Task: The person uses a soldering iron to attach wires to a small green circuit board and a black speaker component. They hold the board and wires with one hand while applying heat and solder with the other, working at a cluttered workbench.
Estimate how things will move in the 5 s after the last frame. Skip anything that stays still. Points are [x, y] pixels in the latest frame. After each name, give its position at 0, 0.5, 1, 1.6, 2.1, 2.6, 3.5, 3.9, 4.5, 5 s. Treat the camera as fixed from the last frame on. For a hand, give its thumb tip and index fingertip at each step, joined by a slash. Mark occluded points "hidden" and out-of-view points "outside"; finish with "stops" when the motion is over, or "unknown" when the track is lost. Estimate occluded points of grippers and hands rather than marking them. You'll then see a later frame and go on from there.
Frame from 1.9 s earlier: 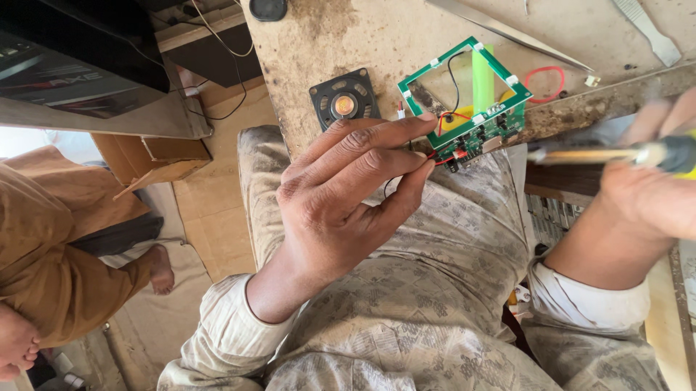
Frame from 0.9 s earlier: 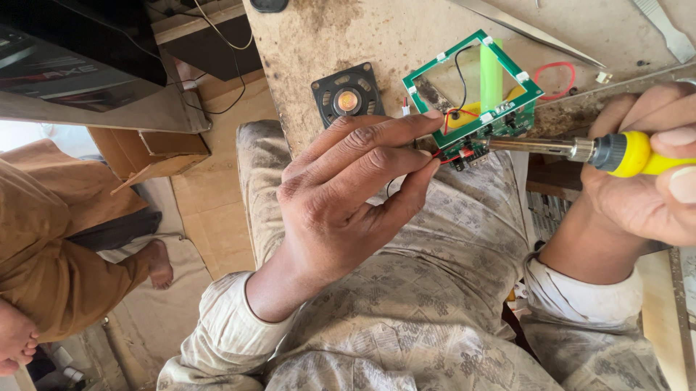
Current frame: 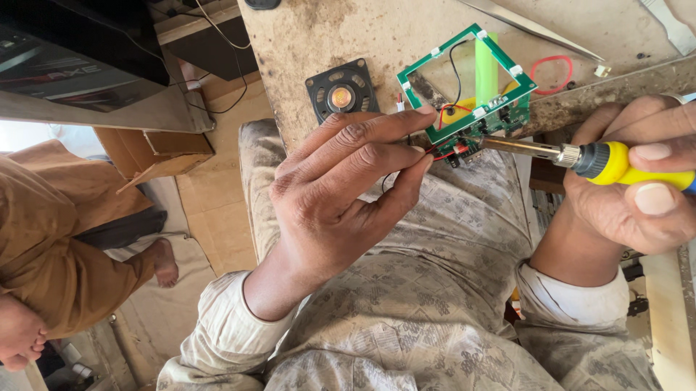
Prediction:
yellow and blue soldering iron: [607, 163] [603, 162] [605, 162] [616, 165] [678, 184] [665, 103] [662, 43] outside outside outside
green circuit board with frame and wires: [474, 108] [472, 106] [475, 105] [474, 106] [474, 106] [475, 107] [469, 109] [507, 118] [540, 80] [545, 76]
left hand: [422, 157]/[412, 157] [422, 154]/[411, 156] [423, 155]/[413, 156] [424, 154]/[412, 157] [425, 154]/[413, 154] [426, 155]/[413, 154] [385, 162]/[371, 157] [342, 176]/[323, 173] [300, 62]/[287, 59] [293, 16]/outside
right hand: [647, 190]/[643, 155] [644, 191]/[639, 157] [645, 192]/[640, 157] [656, 194]/[648, 160] outside/[682, 197] [579, 173]/[645, 120] [520, 115]/[613, 73] [573, 120]/[672, 68] [619, 81]/[669, 33] [614, 91]/outside

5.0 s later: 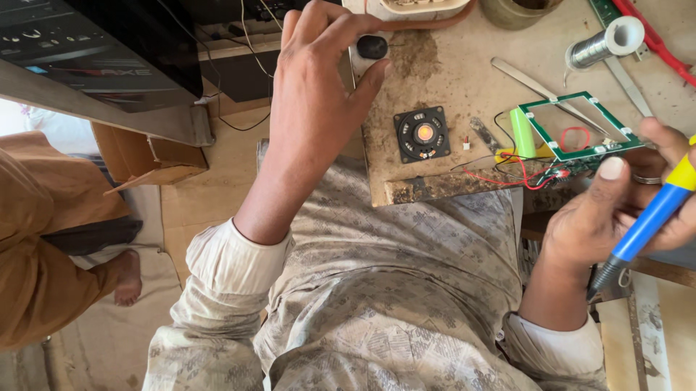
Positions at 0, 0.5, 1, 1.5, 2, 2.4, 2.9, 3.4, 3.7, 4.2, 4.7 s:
yellow and blue soldering iron: [674, 187] [665, 223] [657, 322] [610, 244] [604, 275] [638, 272] [555, 188] [640, 209] [657, 227] [627, 234] [563, 248]
green circuit board with frame and wires: [582, 143] [571, 142] [571, 142] [571, 142] [571, 142] [571, 142] [571, 142] [550, 166] [550, 167] [544, 165] [541, 169]
small black oval speaker: [372, 47] [375, 51] [382, 62] [463, 269] [451, 277] [417, 260] [348, 251] [379, 240] [403, 243] hidden hidden
left hand: [382, 67]/[373, 23] [377, 65]/[367, 32] [386, 67]/[383, 44] [437, 277]/[450, 263] [465, 299]/[471, 269] [427, 274]/[433, 262] [368, 260]/[368, 249] [400, 245]/[399, 237] [433, 250]/[428, 244] [449, 232]/[442, 227] [428, 219]/[420, 203]
right hand: [614, 161]/[681, 163] [626, 189]/[680, 192] [658, 281]/[672, 290] [601, 286]/[608, 237] [567, 299]/[530, 233] [515, 280]/[582, 294] [501, 200]/[514, 200] [599, 228]/[572, 192] [624, 223]/[590, 187] [594, 239]/[561, 203] [479, 228]/[526, 246]

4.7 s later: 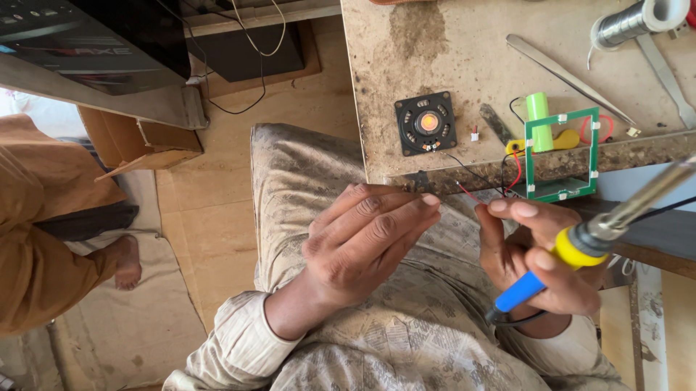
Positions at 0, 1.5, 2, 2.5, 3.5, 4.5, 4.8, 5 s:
yellow and blue soldering iron: [580, 248] [563, 227] [564, 221] [560, 219] [561, 228] [599, 232] [599, 238] [604, 241]
green circuit board with frame and wires: [560, 161] [471, 198] [470, 199] [472, 196] hidden [470, 202] [463, 207] [462, 207]
small black oval speaker: hidden hidden [437, 214] [449, 218] [458, 203] [426, 186] stops
left hand: [433, 216]/[424, 200] [424, 208]/[437, 187] [444, 243]/[450, 185] [452, 241]/[451, 197] [464, 237]/[456, 210] [435, 214]/[428, 199] [426, 216]/[430, 201] [425, 214]/[432, 202]
right hand: [487, 222]/[540, 246] [465, 214]/[540, 231] [467, 220]/[545, 228] [471, 207]/[544, 226] [486, 221]/[539, 240] [497, 226]/[577, 244] [499, 231]/[582, 251] [505, 233]/[592, 252]

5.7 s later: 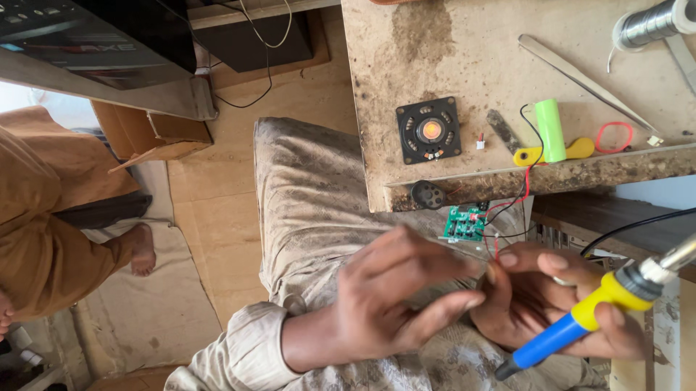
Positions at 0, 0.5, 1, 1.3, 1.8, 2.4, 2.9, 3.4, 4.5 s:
yellow and blue soldering iron: [624, 291] [623, 296] [657, 254] [608, 264] [649, 284] [627, 243] [591, 212] [603, 210] [647, 225]
green circuit board with frame and wires: [464, 224] [461, 220] [450, 227] [451, 227] [470, 232] [458, 220] [439, 213] [431, 217] hidden
left hand: [477, 301]/[465, 269] [474, 267]/[475, 255] [448, 261]/[447, 253] [451, 269]/[451, 261] [472, 275]/[470, 263] [467, 264]/[462, 253] [452, 246]/[442, 234] [443, 246]/[441, 222] [432, 244]/[442, 233]
right hand: [598, 312]/[544, 264] [606, 307]/[548, 249] [548, 248]/[621, 266] [541, 252]/[562, 219] [618, 299]/[581, 241] [608, 270]/[548, 227] [523, 232]/[528, 172] [535, 240]/[548, 198] [621, 246]/[565, 205]

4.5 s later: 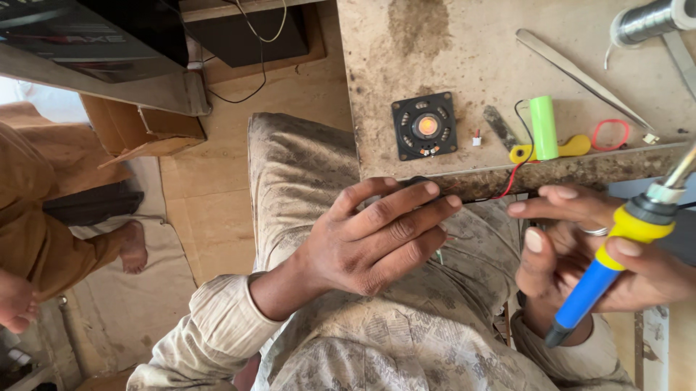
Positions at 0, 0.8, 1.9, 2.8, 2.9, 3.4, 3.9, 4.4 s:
yellow and blue soldering iron: [639, 224] [567, 237] [626, 233] [619, 273] [648, 253] outside outside [692, 140]
green circuit board with frame and wires: hidden [442, 251] [431, 213] [434, 213] [436, 212] stops
left hand: [425, 241]/[435, 231] [437, 240]/[438, 225] [439, 227]/[432, 221] [437, 223]/[433, 221] stops
right hand: [614, 244]/[558, 203] [486, 249]/[535, 249] [545, 244]/[560, 197] [632, 298]/[675, 279] [649, 280]/outside outside outside outside

